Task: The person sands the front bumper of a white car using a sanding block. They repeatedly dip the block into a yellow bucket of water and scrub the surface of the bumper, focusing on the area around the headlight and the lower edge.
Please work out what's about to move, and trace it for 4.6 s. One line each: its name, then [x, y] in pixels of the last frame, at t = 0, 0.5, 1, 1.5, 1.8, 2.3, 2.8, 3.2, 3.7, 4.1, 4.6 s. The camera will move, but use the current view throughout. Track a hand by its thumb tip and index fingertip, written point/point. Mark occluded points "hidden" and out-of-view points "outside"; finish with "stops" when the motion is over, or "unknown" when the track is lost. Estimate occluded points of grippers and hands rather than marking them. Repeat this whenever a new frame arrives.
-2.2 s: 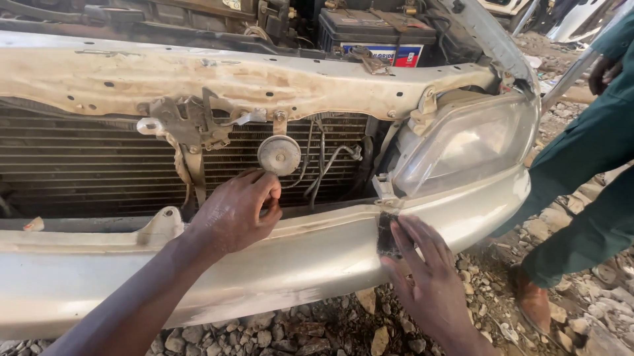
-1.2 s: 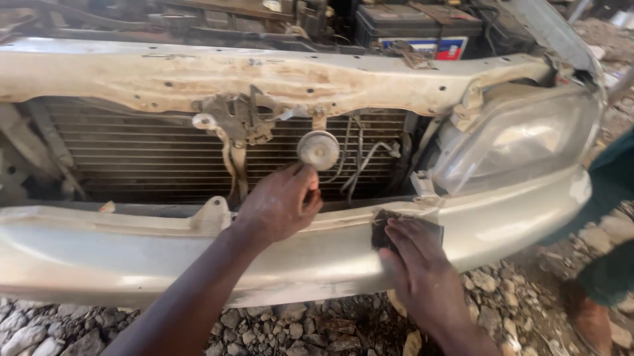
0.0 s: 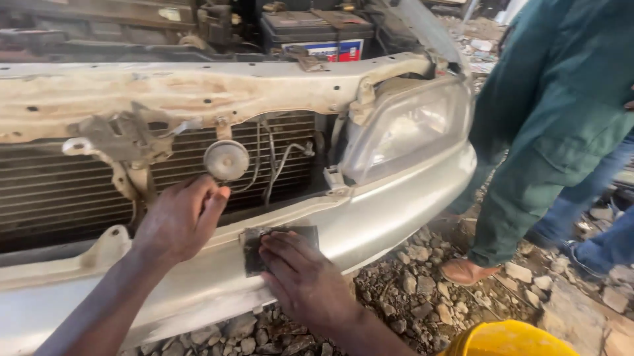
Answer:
black sandpaper block: [277, 248] [323, 238] [337, 242] [372, 213] [371, 223] [379, 223] [372, 228] [356, 238] [278, 277] [291, 266] [234, 282]
left hand: [226, 190]/[216, 204] [228, 192]/[215, 202] [227, 192]/[218, 201] [227, 194]/[212, 205] [229, 193]/[214, 203] [231, 194]/[214, 209] [230, 188]/[222, 202] [82, 232]/[75, 232] [81, 220]/[58, 279] [79, 220]/[66, 276] [82, 222]/[74, 275]
right hand: [269, 267]/[263, 251] [315, 252]/[309, 234] [339, 255]/[327, 238] [385, 233]/[366, 214] [382, 234]/[368, 218] [377, 247]/[378, 219] [374, 253]/[373, 231] [359, 256]/[349, 247] [293, 294]/[277, 282] [298, 288]/[289, 268] [255, 297]/[234, 288]

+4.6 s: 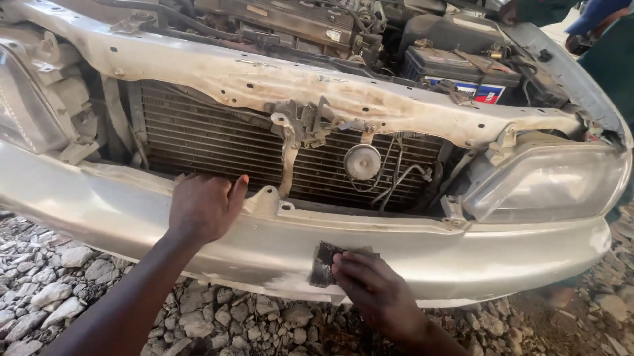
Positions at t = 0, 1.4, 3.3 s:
black sandpaper block: [337, 266] [371, 242] hidden
left hand: [245, 176]/[225, 213] [244, 180]/[228, 213] [238, 178]/[222, 189]
right hand: [349, 286]/[338, 271] [382, 260]/[374, 248] outside

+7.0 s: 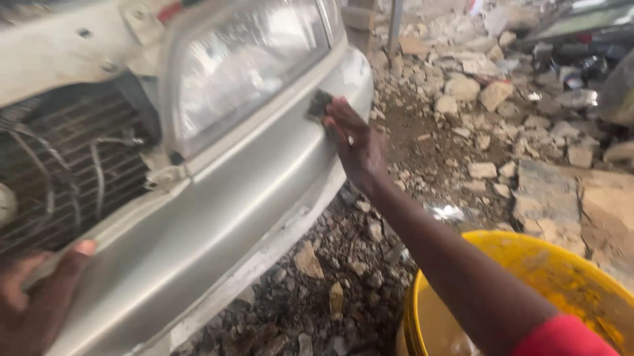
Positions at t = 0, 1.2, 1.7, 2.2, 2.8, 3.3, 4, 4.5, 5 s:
black sandpaper block: [322, 107] [341, 131] [296, 154] [257, 160] [331, 96] [312, 115] [312, 127] [288, 153] [266, 155]
left hand: [85, 247]/[68, 262] [99, 246]/[74, 254] [97, 249]/[85, 261] [104, 240]/[56, 256] [95, 247]/[54, 264] [89, 252]/[60, 257] [87, 254]/[60, 259] [84, 255]/[66, 261] [87, 249]/[56, 259]
right hand: [325, 123]/[318, 124] [320, 142]/[344, 131] [282, 188]/[308, 150] [278, 175]/[295, 157] [336, 113]/[325, 116] [318, 135]/[307, 135] [320, 139]/[326, 124] [298, 162]/[297, 153] [258, 138]/[264, 132]

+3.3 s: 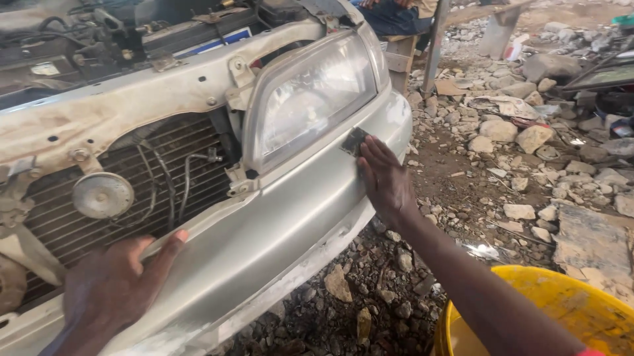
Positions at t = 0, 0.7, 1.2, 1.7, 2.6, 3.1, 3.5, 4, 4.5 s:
black sandpaper block: [358, 143] [354, 153] [333, 173] [316, 173] [312, 182] [288, 197] hidden hidden hidden
left hand: [181, 235]/[150, 241] [179, 237]/[151, 242] [178, 237]/[156, 244] [179, 233]/[148, 242] [184, 230]/[156, 243] [183, 232]/[156, 240] [171, 227]/[150, 260] [169, 222]/[157, 261] [170, 225]/[159, 263]
right hand: [361, 159]/[351, 159] [362, 163]/[366, 152] [341, 181]/[340, 173] [312, 159]/[316, 155] [320, 146]/[317, 169] [277, 186]/[287, 209] [281, 201]/[279, 194] [281, 187]/[292, 201] [269, 193]/[283, 208]

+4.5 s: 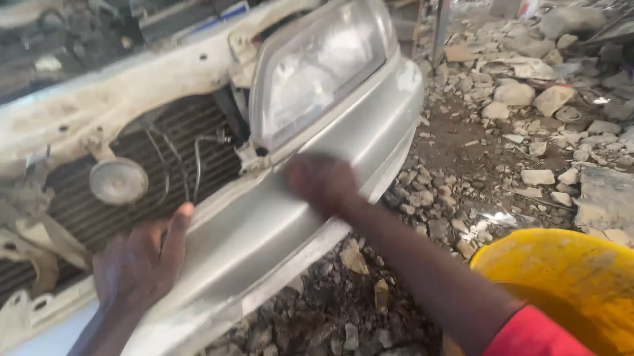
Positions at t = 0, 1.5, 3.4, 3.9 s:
left hand: [189, 209]/[182, 247] [101, 282]/[93, 314] [51, 278]/[38, 333] [54, 292]/[47, 329]
right hand: [283, 174]/[298, 189] [202, 255]/[218, 258] [195, 254]/[210, 259] [185, 294]/[189, 291]

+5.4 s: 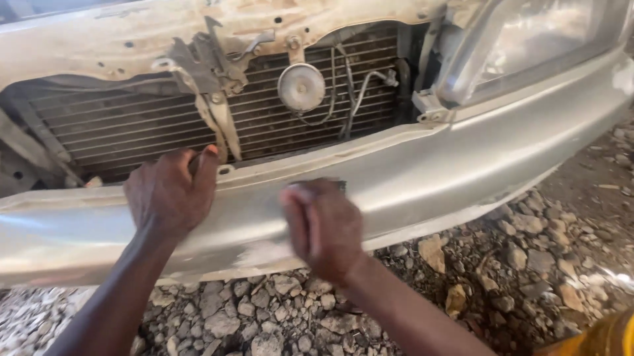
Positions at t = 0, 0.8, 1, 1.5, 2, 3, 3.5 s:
black sandpaper block: [335, 192] [302, 229] [316, 213] [289, 230] [303, 224] [345, 208] [362, 205]
left hand: [216, 158]/[204, 187] [218, 155]/[207, 184] [209, 150]/[203, 185] [211, 154]/[201, 188] [203, 150]/[195, 184] [205, 146]/[188, 192] [211, 143]/[196, 189]
right hand: [279, 206]/[282, 204] [281, 212]/[286, 203] [250, 224]/[260, 224] [214, 245]/[217, 229] [227, 241]/[229, 232] [270, 224]/[275, 208] [301, 221]/[298, 207]

